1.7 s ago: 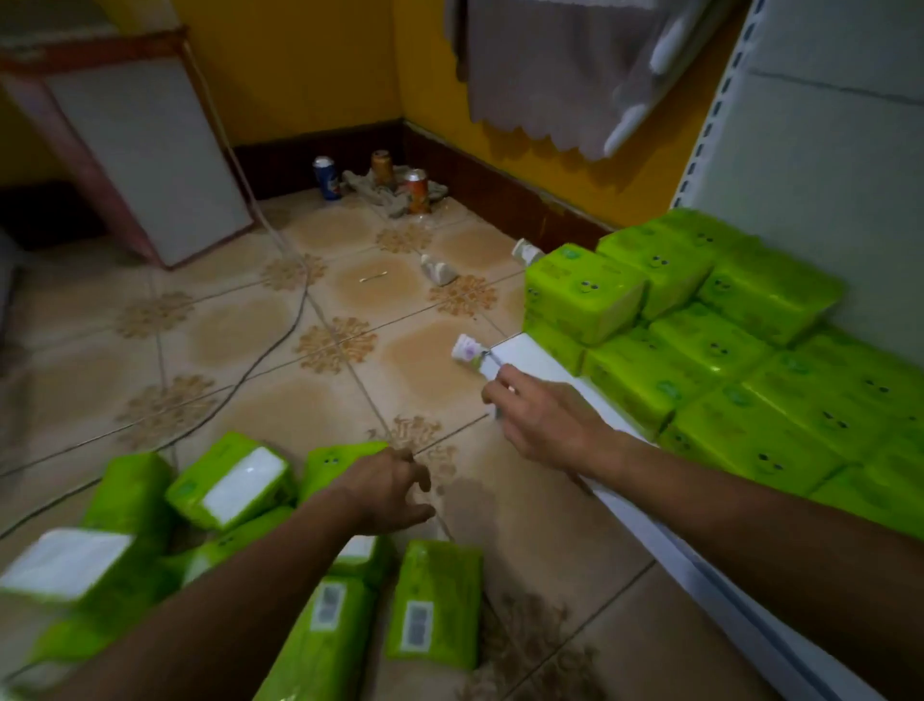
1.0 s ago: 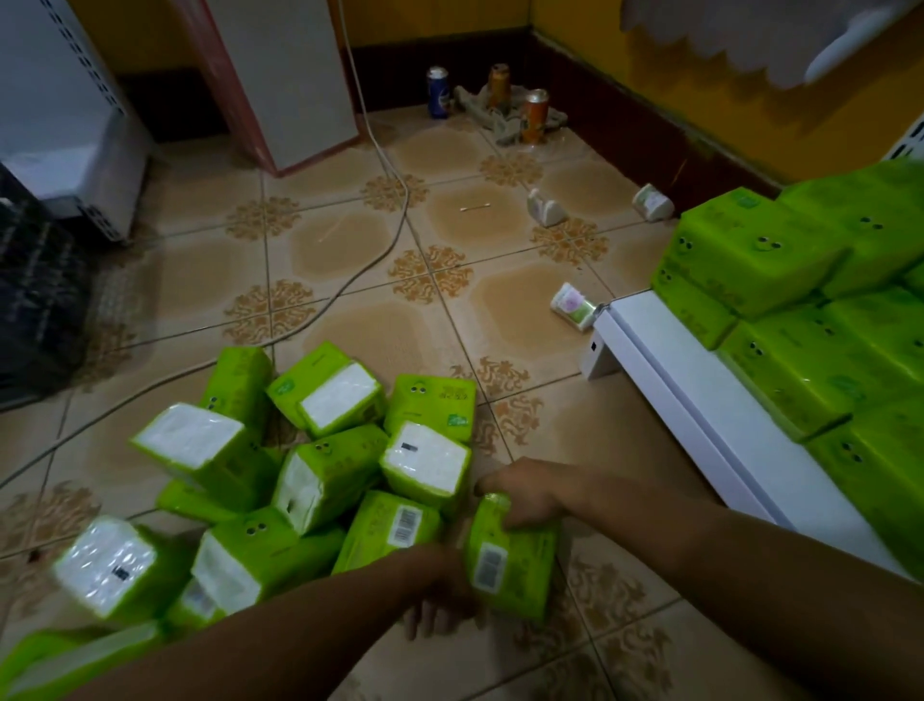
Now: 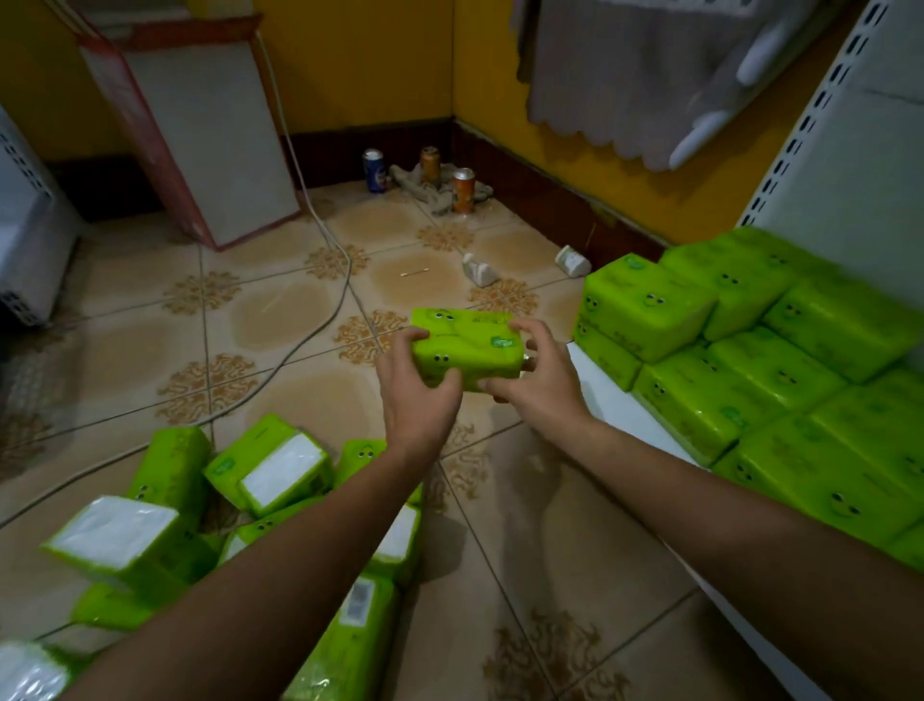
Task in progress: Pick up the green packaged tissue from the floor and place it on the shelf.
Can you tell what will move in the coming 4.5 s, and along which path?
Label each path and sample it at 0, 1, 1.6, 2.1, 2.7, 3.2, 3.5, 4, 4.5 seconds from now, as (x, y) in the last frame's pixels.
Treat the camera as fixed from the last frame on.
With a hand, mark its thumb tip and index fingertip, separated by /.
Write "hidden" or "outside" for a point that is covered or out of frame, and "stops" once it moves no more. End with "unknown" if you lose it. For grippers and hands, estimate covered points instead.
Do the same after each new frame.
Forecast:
green tissue pack: (466, 347) (782, 354) (790, 346) (779, 336) (793, 342) stops
green tissue pack: (397, 539) (397, 539) (397, 539) (397, 539) (397, 539) (397, 539) (397, 539) (399, 543) (427, 542)
left hand: (451, 371)/(431, 330) (666, 369)/(652, 338) (632, 467)/(629, 447) (627, 465)/(627, 442) (517, 455)/(524, 420) (374, 496)/(365, 462) (358, 527)/(335, 478) (375, 494)/(370, 506) (454, 540)/(413, 519)
right hand: (475, 384)/(498, 329) (792, 391)/(879, 359) (810, 394)/(861, 371) (776, 378)/(811, 335) (667, 334)/(654, 293) (525, 419)/(516, 365) (436, 520)/(440, 475) (440, 488)/(425, 535) (465, 495)/(479, 505)

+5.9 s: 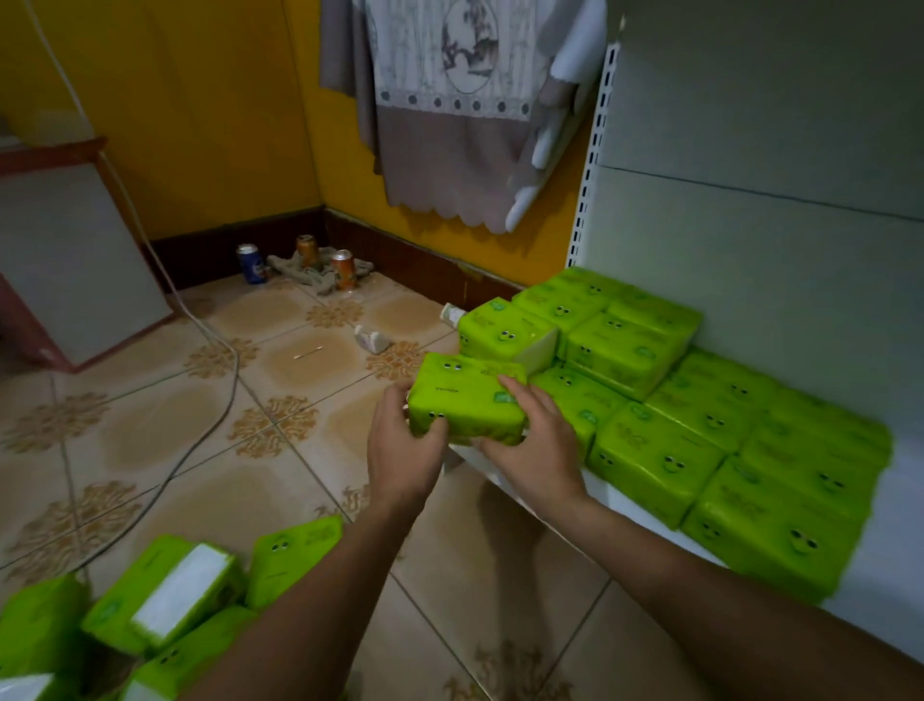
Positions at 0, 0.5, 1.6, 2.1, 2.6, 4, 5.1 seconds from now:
green tissue pack: (466, 397) (552, 380) (571, 376) (573, 374) (585, 381) stops
green tissue pack: (293, 558) (293, 558) (293, 558) (293, 558) (293, 558) (292, 549) (334, 502)
left hand: (445, 419)/(433, 379) (517, 448)/(503, 400) (520, 471)/(530, 428) (523, 474)/(523, 436) (411, 521)/(412, 477) (325, 571)/(318, 592) (326, 558)/(324, 537)
right hand: (472, 438)/(499, 374) (559, 405)/(593, 359) (578, 409)/(609, 375) (581, 396)/(615, 356) (515, 365)/(546, 311) (341, 564)/(321, 519) (367, 534)/(364, 468)

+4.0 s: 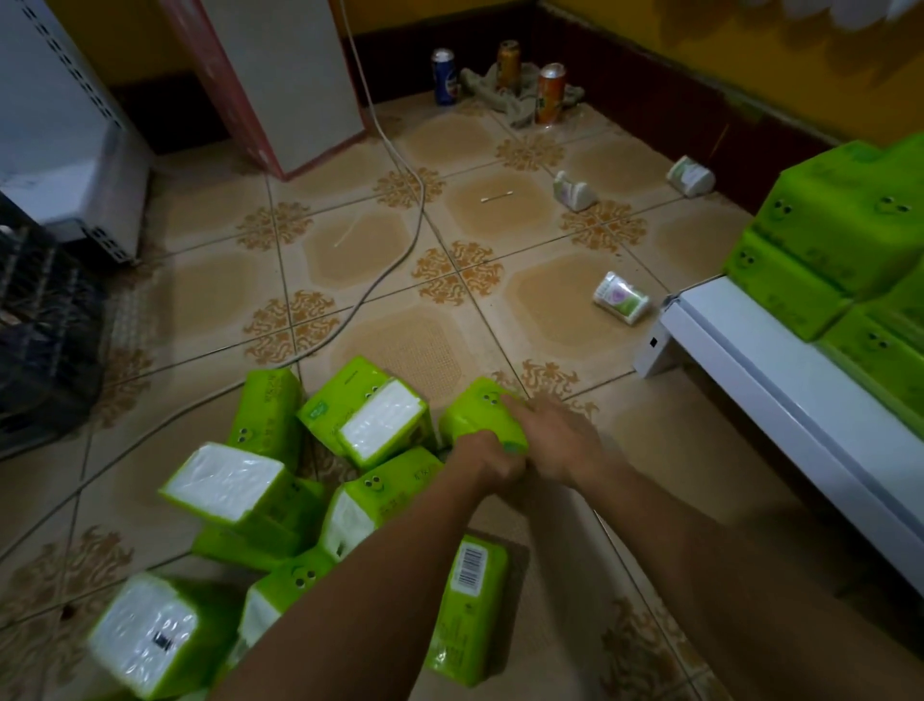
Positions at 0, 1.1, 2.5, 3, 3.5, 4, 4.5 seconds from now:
green tissue pack: (481, 415) (546, 387) outside outside outside stops
left hand: (512, 449)/(499, 464) (521, 440)/(517, 414) outside (900, 451)/(900, 419) (894, 453)/(892, 423) (883, 459)/(856, 414) (399, 490)/(385, 453)
right hand: (524, 444)/(507, 390) (568, 429)/(573, 353) outside outside outside outside (623, 313)/(638, 225)

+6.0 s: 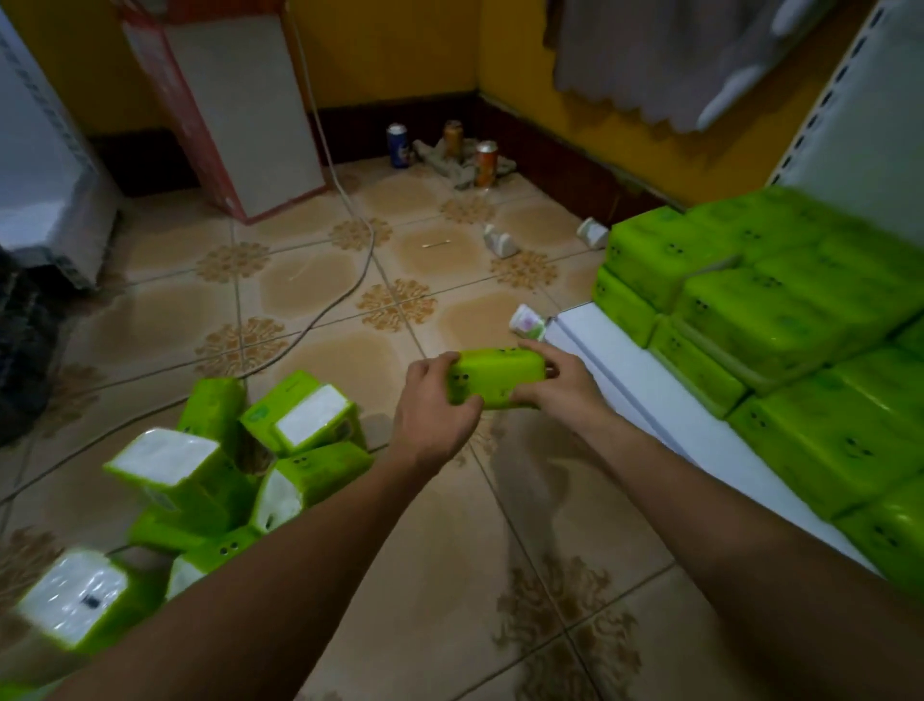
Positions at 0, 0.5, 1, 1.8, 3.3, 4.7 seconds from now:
green tissue pack: (495, 376) (680, 253) outside outside hidden hidden
green tissue pack: (300, 415) (300, 415) (300, 415) hidden (315, 411) (488, 355)
left hand: (476, 392)/(455, 346) (620, 325)/(619, 247) (751, 432)/(728, 389) (717, 462)/(702, 433) (311, 441)/(298, 394) (443, 375)/(420, 334)
right hand: (504, 392)/(514, 341) (682, 311)/(712, 274) outside outside (413, 455)/(421, 415) (513, 354)/(521, 338)

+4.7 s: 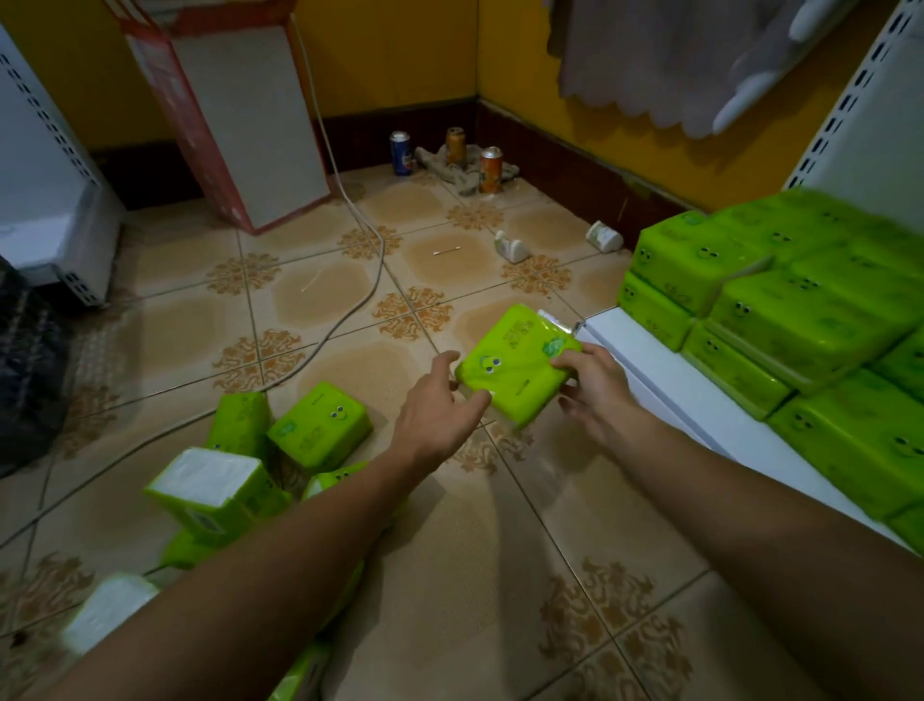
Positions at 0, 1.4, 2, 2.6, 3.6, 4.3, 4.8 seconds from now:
green tissue pack: (518, 363) outside outside outside stops
green tissue pack: (217, 494) hidden hidden hidden (246, 492) (424, 353) (549, 338)
left hand: (484, 386)/(456, 344) (853, 334)/(817, 302) (747, 400)/(722, 372) (628, 431)/(614, 395) (270, 514)/(223, 433) (392, 312)/(384, 346) (498, 276)/(488, 340)
right hand: (550, 361)/(557, 345) outside (908, 430)/outside (749, 398)/(787, 328) (368, 461)/(372, 404) (473, 351)/(464, 348) (588, 356)/(594, 316)

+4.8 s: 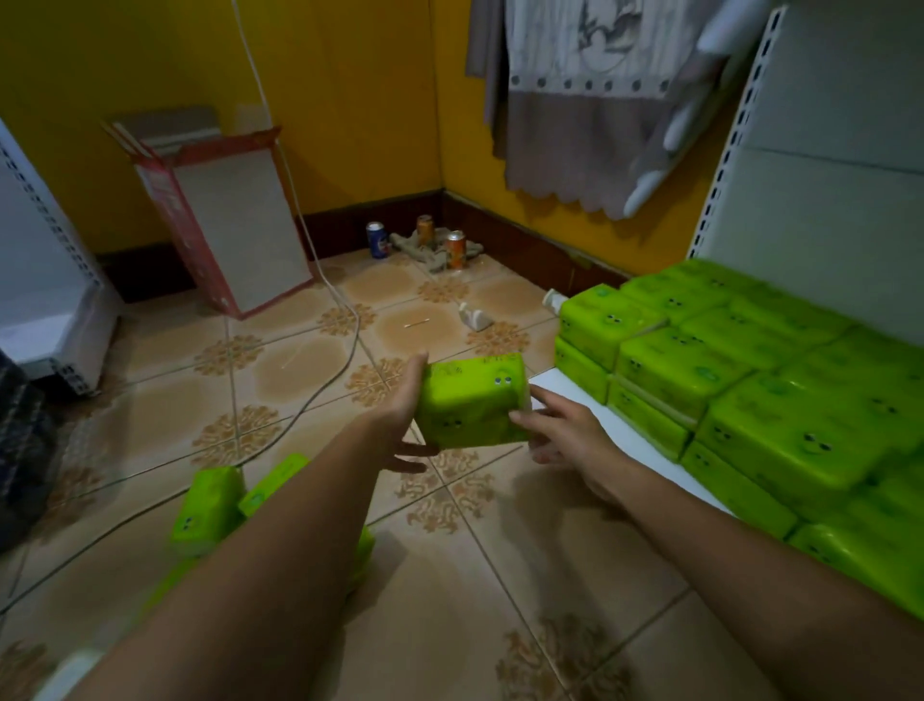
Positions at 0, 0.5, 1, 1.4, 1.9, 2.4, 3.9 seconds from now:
green tissue pack: (474, 400) (582, 324) (843, 303) outside outside outside hidden
left hand: (423, 352)/(424, 406) (543, 344)/(542, 341) (795, 306)/(760, 296) (921, 437)/(871, 412) (913, 464)/(859, 418) (886, 441)/(833, 414) (304, 524)/(293, 528)
right hand: (506, 414)/(514, 379) (580, 352)/(644, 298) (826, 365)/outside outside outside outside (374, 547)/(378, 507)

